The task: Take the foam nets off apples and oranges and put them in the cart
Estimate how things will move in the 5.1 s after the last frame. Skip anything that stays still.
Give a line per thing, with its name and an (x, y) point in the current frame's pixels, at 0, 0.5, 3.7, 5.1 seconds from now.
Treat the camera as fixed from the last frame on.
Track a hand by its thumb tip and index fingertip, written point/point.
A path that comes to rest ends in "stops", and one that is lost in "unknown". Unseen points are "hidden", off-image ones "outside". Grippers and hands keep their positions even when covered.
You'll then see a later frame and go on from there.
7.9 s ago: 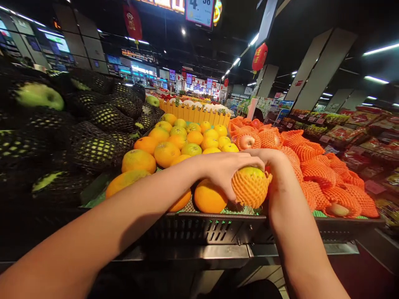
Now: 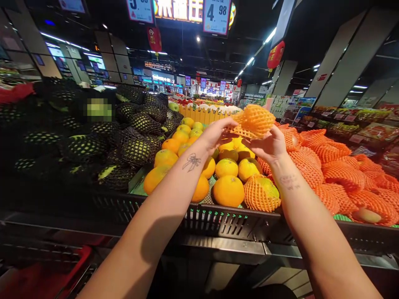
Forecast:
orange foam net: (253, 122) (243, 139) (247, 156) (239, 131)
yellow-green orange: (249, 169) (249, 169) (247, 165) (237, 137)
left hand: (237, 123)/(234, 127) (238, 137)/(233, 138) (245, 139)/(242, 151) (232, 124)/(225, 121)
right hand: (259, 123)/(251, 126) (244, 137)/(243, 132) (249, 165)/(245, 152) unknown

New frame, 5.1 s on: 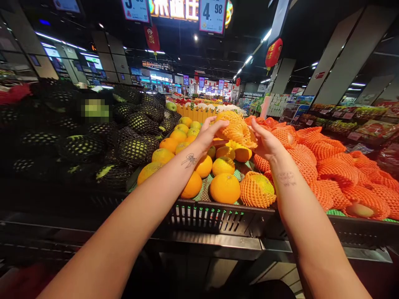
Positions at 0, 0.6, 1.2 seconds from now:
left hand: (228, 123)/(222, 119) (221, 119)/(226, 123) (226, 120)/(230, 132)

